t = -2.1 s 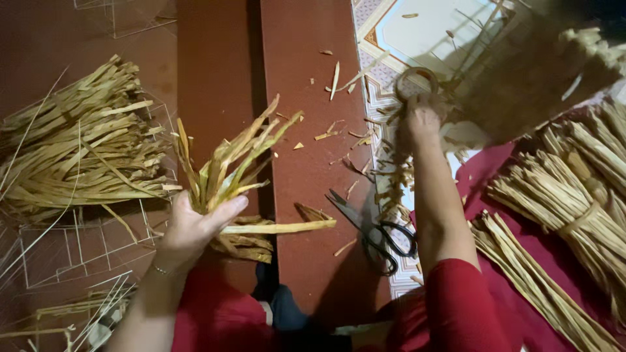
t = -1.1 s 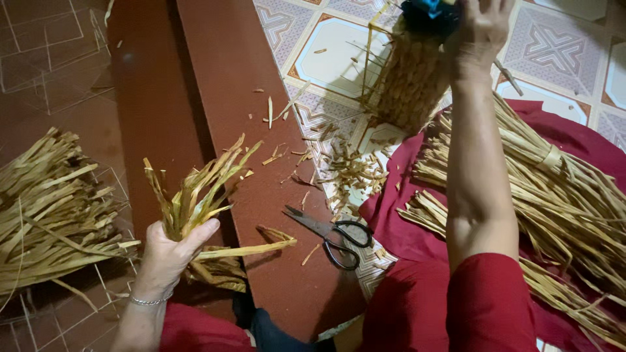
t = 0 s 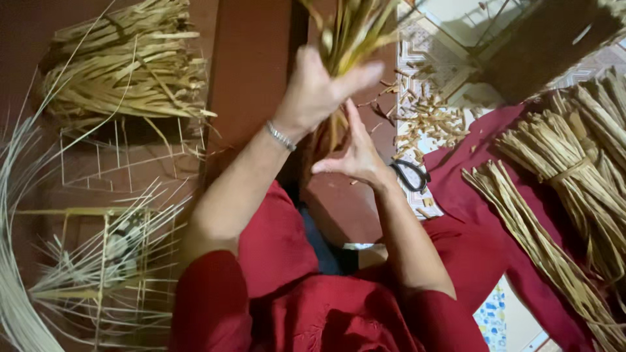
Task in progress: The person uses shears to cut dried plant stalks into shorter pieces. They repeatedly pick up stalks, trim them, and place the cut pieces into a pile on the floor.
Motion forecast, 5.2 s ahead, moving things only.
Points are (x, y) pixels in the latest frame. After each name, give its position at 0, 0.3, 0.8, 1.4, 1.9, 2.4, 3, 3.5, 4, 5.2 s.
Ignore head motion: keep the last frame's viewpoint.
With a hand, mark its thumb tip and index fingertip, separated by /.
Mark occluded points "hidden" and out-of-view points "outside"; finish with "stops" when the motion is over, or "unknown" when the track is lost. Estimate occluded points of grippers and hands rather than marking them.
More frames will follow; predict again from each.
straight bunch of trimmed dried stalks: (342, 64) (346, 109) (389, 104) (414, 102) (515, 168) (487, 171) (539, 221) outside (587, 272) (590, 270)
left hand: (378, 75)/(376, 64) (392, 3)/(386, 28) (429, 115)/(434, 97) (458, 128)/(459, 101) (400, 197)/(411, 147) (362, 177)/(369, 164) (383, 159)/(403, 152) (521, 174)/(550, 177) (494, 167)/(513, 166) (502, 179)/(540, 177)
right hand: (314, 169)/(346, 96) (318, 164)/(321, 131) (342, 167)/(352, 138) (362, 159)/(369, 144) (425, 154)/(420, 148) (509, 154)/(500, 143) outside outside outside (572, 271)/(598, 265)

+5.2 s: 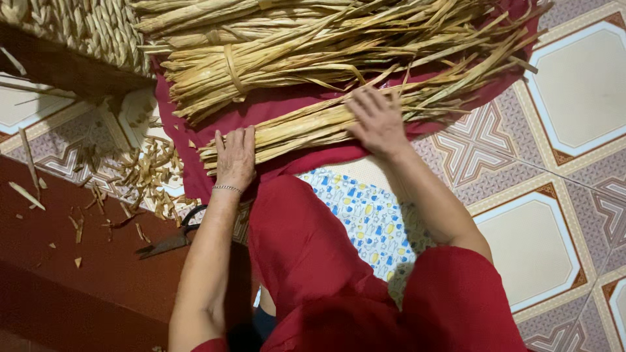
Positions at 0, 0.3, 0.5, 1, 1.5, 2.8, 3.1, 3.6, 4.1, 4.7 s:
left hand: (247, 153)/(250, 125) (246, 155)/(250, 134) (249, 152)/(252, 135) (250, 157)/(253, 138) (252, 158)/(255, 138) (251, 165)/(254, 141) (250, 165)/(254, 141) (250, 163)/(255, 140) (251, 177)/(249, 137) (244, 166)/(251, 134)
right hand: (353, 123)/(354, 98) (424, 99)/(425, 87) (389, 91)/(391, 87) (345, 87)/(352, 87) (400, 25)/(396, 26) (361, 94)/(358, 80) (387, 64)/(382, 55) (412, 65)/(405, 49) (398, 99)/(401, 79) (414, 79)/(419, 70)

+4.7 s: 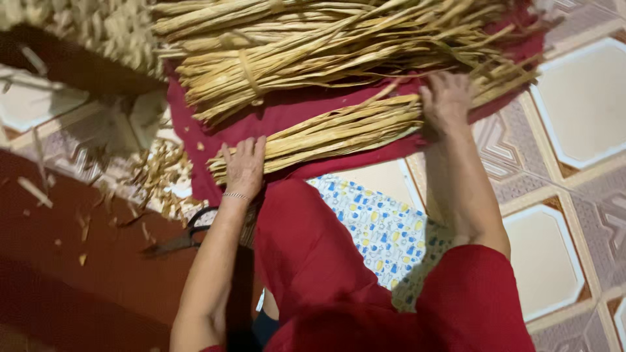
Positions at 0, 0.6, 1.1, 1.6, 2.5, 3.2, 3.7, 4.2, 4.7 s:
black-handled shears: (186, 241) (186, 241) (186, 241) (186, 241) (186, 241) (186, 241) (207, 237) (206, 234) (197, 242)
straight bunch of trimmed dried stalks: (367, 125) (362, 124) (351, 128) (359, 124) (304, 138) (289, 120) stops
left hand: (253, 165)/(261, 133) (201, 155)/(192, 137) (208, 161)/(207, 143) (205, 162)/(202, 149) (236, 158)/(216, 144) outside outside outside outside
right hand: (425, 89)/(431, 80) (297, 171)/(288, 133) (300, 168)/(286, 134) (301, 160)/(287, 133) (308, 164)/(303, 145) (265, 200)/(252, 186) (244, 221)/(230, 215) (240, 218)/(228, 211) (224, 228)/(220, 219)

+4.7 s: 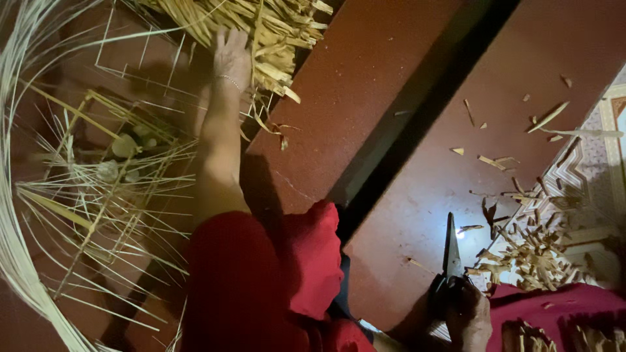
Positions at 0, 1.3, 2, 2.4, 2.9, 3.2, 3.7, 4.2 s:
black-handled shears: (453, 273) (453, 277) (449, 282) (449, 287) (455, 292) (451, 284) (454, 285) (453, 292)
loose bunch of ragged dried stalks: hidden (209, 44) (226, 104) (224, 100) (209, 76) (209, 76) (206, 76) (212, 79)
left hand: (249, 62)/(251, 49) (236, 76)/(234, 76) (257, 152)/(263, 143) (267, 142)/(267, 138) (259, 83)/(285, 37) (258, 71)/(265, 31) (259, 101)/(270, 49) (264, 75)/(269, 64)
right hand: (450, 288)/(459, 281) (448, 298)/(462, 284) (448, 305)/(461, 294) (445, 310)/(468, 294) (447, 307)/(453, 306) (443, 300)/(448, 293) (447, 307)/(457, 299) (445, 311)/(465, 300)

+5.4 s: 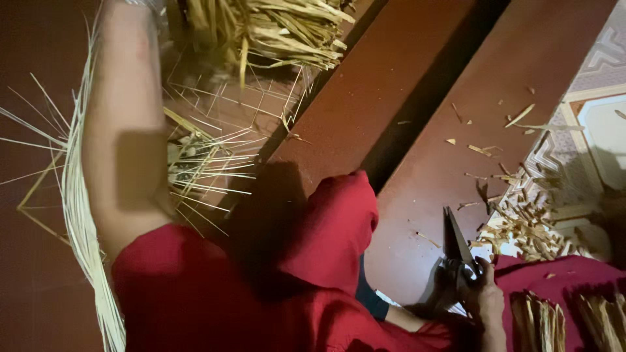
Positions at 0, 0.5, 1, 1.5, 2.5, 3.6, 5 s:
black-handled shears: (466, 257) (501, 250) (582, 292) outside (622, 297) (558, 265) (593, 300)
loose bunch of ragged dried stalks: (215, 24) (350, 70) (521, 128) (517, 222) (503, 221) stops
small handful of dried stalks: hidden hidden hidden hidden (586, 166) (565, 198) (451, 121)
right hand: (458, 275)/(479, 261) (492, 263)/(508, 255) (569, 293)/(562, 289) (609, 303)/(602, 312) (602, 289)/(592, 294) (565, 275)/(532, 258) (618, 310)/(568, 284)

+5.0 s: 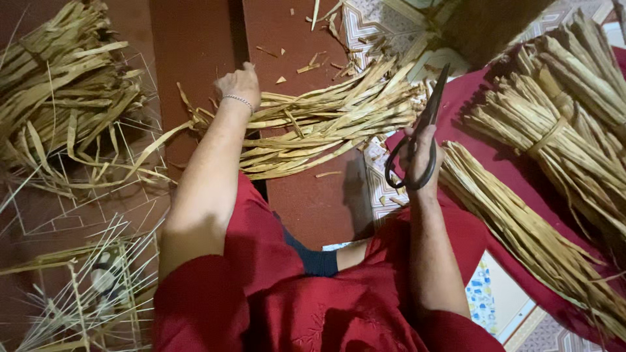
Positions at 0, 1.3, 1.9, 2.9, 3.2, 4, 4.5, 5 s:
black-handled shears: (423, 132) (394, 132) (392, 131) (419, 126) (432, 122) (407, 129) (391, 131) (391, 131)
small handful of dried stalks: (249, 83) (367, 85) (371, 85) (350, 68) (347, 47) (366, 63) (371, 79) (373, 85)
left hand: (251, 97)/(245, 61) (360, 94)/(359, 100) (365, 98)/(359, 101) (351, 84)/(342, 81) (347, 64)/(343, 73) (366, 81)/(361, 88) (375, 96)/(371, 99) (377, 101)/(375, 106)
right hand: (435, 126)/(406, 133) (396, 140)/(379, 139) (396, 137)/(378, 133) (418, 127)/(400, 128) (435, 122)/(415, 124) (407, 130)/(393, 134) (392, 133)/(379, 137) (393, 132)/(376, 136)

